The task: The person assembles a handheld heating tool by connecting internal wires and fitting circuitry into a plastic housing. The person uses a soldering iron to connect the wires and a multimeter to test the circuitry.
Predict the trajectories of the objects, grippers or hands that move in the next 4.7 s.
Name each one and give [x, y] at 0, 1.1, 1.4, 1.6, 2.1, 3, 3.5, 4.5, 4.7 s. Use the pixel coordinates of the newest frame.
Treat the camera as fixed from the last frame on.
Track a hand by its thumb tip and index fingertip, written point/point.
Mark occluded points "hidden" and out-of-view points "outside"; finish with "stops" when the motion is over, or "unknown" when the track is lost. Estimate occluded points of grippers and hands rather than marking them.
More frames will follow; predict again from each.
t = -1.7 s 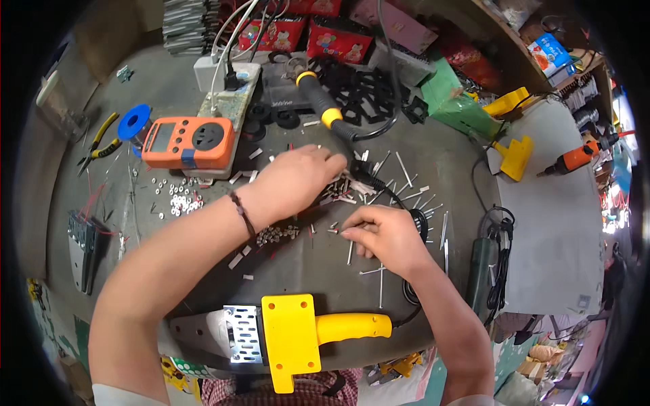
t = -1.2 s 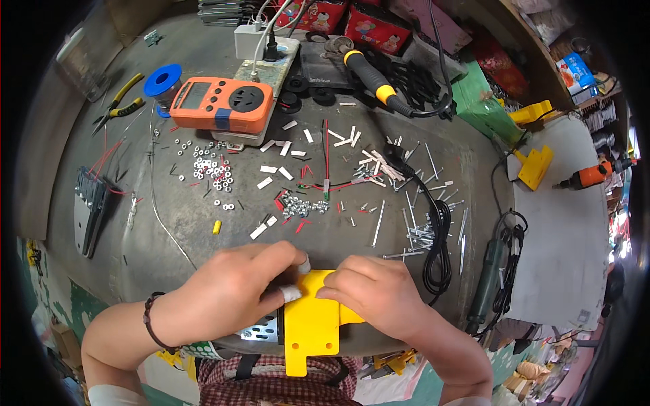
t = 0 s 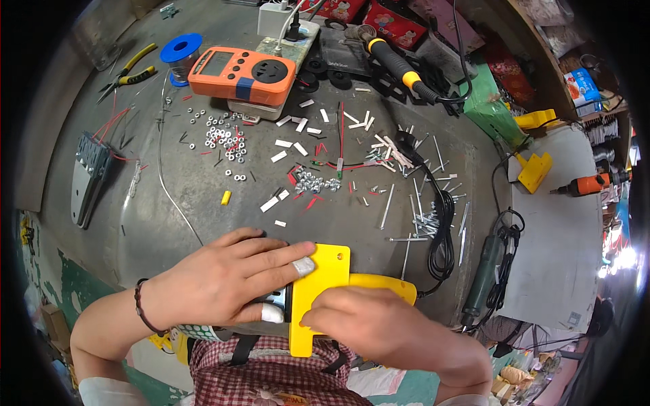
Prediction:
yellow heating tool with metal plate and cord: [319, 289] [320, 290] [316, 291] [316, 291] [316, 288] [318, 276] [319, 290] [323, 303] [315, 308]
long steel bolt: [407, 240] [407, 240] [407, 240] [407, 240] [407, 240] [407, 240] [416, 239] [343, 316] hidden
left hand: [278, 316]/[297, 269] [268, 292]/[303, 261] [334, 211]/[347, 194] [355, 189]/[365, 175] [350, 195]/[366, 186] [377, 305]/[401, 290] [366, 223]/[384, 217] [337, 272]/[362, 262] [336, 268]/[353, 253]
right hand: [329, 335]/[324, 326] [376, 199]/[368, 190] [375, 209]/[369, 200] [361, 218]/[358, 208] [339, 334]/[337, 321] [390, 308]/[405, 295] [410, 252]/[409, 243] [359, 327]/[362, 317] [324, 339]/[326, 318]

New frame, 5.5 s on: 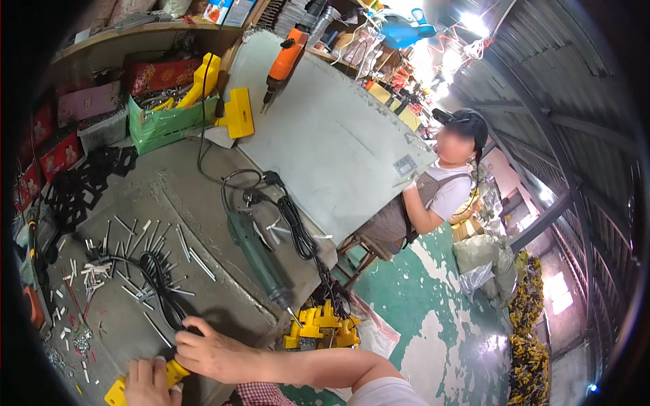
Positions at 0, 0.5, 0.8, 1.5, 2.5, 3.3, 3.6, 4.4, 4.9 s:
yellow heating tool with metal plate and cord: [124, 391] [123, 383] [124, 381] [170, 373] [126, 398] [132, 401] [132, 400] [136, 392] outside
dark green electric screwdriver: [257, 256] [257, 256] [257, 256] [257, 256] [204, 350] [167, 403] [142, 375] outside hidden
left hand: [175, 389]/[163, 363] [177, 392]/[167, 366] [176, 393]/[164, 365] [163, 392]/[152, 357] [185, 388]/[165, 360] [182, 390]/[166, 363] [183, 390]/[166, 363] [179, 375]/[167, 347] outside/[124, 371]
right hand: [195, 369]/[186, 359] [191, 376]/[176, 360] [191, 379]/[176, 362] [227, 293]/[231, 269] [210, 386]/[201, 337] outside/[183, 392] outside/[156, 330] outside unknown

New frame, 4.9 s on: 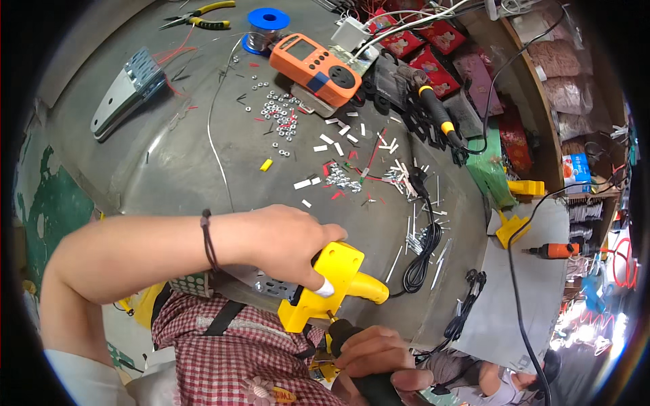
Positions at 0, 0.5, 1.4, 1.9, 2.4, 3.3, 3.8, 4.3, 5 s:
yellow heating tool with metal plate and cord: [327, 279] [332, 282] [329, 285] [317, 294] [319, 286] [298, 287] [294, 282] [303, 288] [298, 285]
dark green electric screwdriver: [368, 374] [315, 351] [362, 312] [368, 253] [485, 260] [439, 303] [425, 303] [410, 307] [413, 309]
left hand: [322, 290]/[338, 238] [322, 287]/[336, 242] [329, 284]/[346, 246] [319, 284]/[341, 248] [329, 276]/[335, 242] [285, 291]/[332, 247] [285, 284]/[334, 248] [251, 146]/[265, 134] [259, 250]/[255, 241]
right hand: [356, 403]/[409, 377] [328, 399]/[361, 368] [354, 391]/[344, 338] [383, 297]/[406, 252] [429, 315]/[471, 226] [478, 307]/[468, 277] [454, 307]/[451, 289] [440, 311]/[438, 292] [445, 314]/[442, 293]

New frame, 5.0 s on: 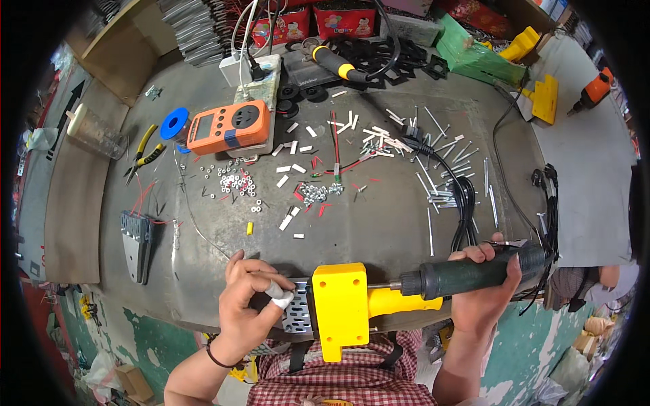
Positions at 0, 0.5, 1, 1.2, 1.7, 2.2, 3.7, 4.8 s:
dark green electric screwdriver: [470, 274] [469, 273] [469, 272] [471, 273] [471, 274] [471, 267] [476, 271] [478, 309]
left hand: [285, 297]/[271, 294] [288, 296]/[273, 296] [289, 301]/[293, 283] [286, 298]/[293, 284] [294, 296]/[292, 287] [296, 294]/[295, 277] [296, 301]/[300, 286] [299, 332]/[292, 302]
right hand: [516, 257]/[501, 234] [513, 256]/[499, 235] [514, 255]/[499, 234] [515, 257]/[500, 234] [513, 257]/[500, 240] [514, 248]/[497, 232] [520, 255]/[504, 236] [522, 300]/[512, 267]

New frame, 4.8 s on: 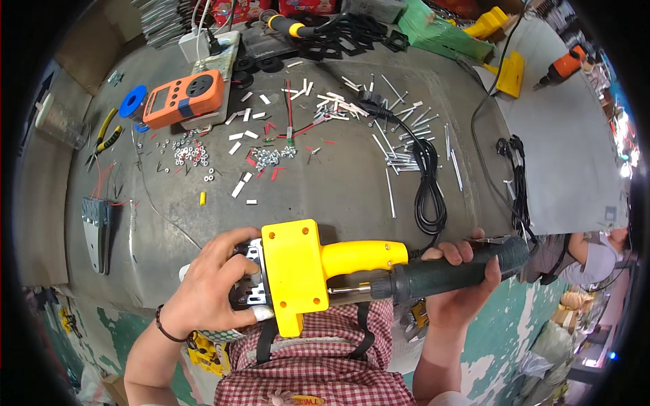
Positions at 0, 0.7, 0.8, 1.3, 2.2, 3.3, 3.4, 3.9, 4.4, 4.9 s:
yellow heating tool with metal plate and cord: [295, 268] [319, 264] [291, 268] [311, 263] [312, 265] [309, 268] [309, 268] [305, 272] [303, 273] [311, 271]
dark green electric screwdriver: [452, 272] [470, 281] [436, 264] [464, 282] [458, 281] [452, 262] [449, 265] [448, 273] [448, 279] [445, 281]
left hand: [262, 308]/[251, 274] [270, 303]/[260, 269] [265, 303]/[254, 271] [266, 304]/[262, 262] [282, 312]/[259, 242] [202, 194]/[199, 183] [208, 194]/[206, 187] [260, 312]/[246, 315] [261, 313]/[248, 317] [268, 315]/[256, 308]
right hand: [498, 260]/[483, 227] [508, 262]/[498, 223] [492, 261]/[482, 227] [509, 277]/[490, 236] [503, 271]/[487, 234] [495, 254]/[481, 220] [493, 255]/[481, 222] [494, 264]/[481, 229] [492, 272]/[480, 239] [491, 275]/[480, 245]

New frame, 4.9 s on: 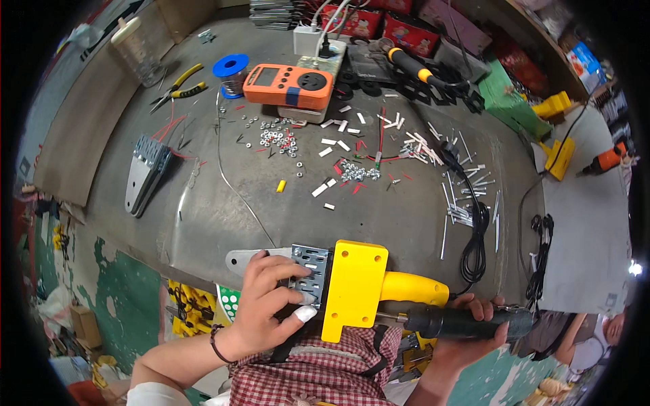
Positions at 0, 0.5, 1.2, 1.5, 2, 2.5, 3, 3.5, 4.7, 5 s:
yellow heating tool with metal plate and cord: [355, 284] [359, 283] [351, 272] [313, 278] [297, 254] [283, 230] [291, 240] [304, 249] [281, 253] [276, 228]
dark green electric screwdriver: [467, 323] [472, 322] [529, 257] stops
black round knob: hidden hidden hidden hidden hidden [383, 122] [359, 259] [340, 267] [298, 267] [271, 233]
left hand: [305, 313]/[299, 303] [310, 313]/[308, 304] [312, 302]/[339, 246] [273, 320]/[283, 239] [262, 297]/[265, 249] [262, 264]/[260, 208] [282, 285]/[267, 219] [296, 297]/[279, 230] [268, 288]/[247, 228] [239, 227]/[236, 179]
right hand: [507, 324]/[502, 299] [506, 322]/[504, 298] [477, 186]/[486, 172] [423, 149]/[430, 127] [382, 104]/[373, 87] [375, 135]/[377, 109] [350, 279]/[360, 250] [337, 288]/[354, 260] [430, 138]/[438, 132] [425, 129]/[420, 96]

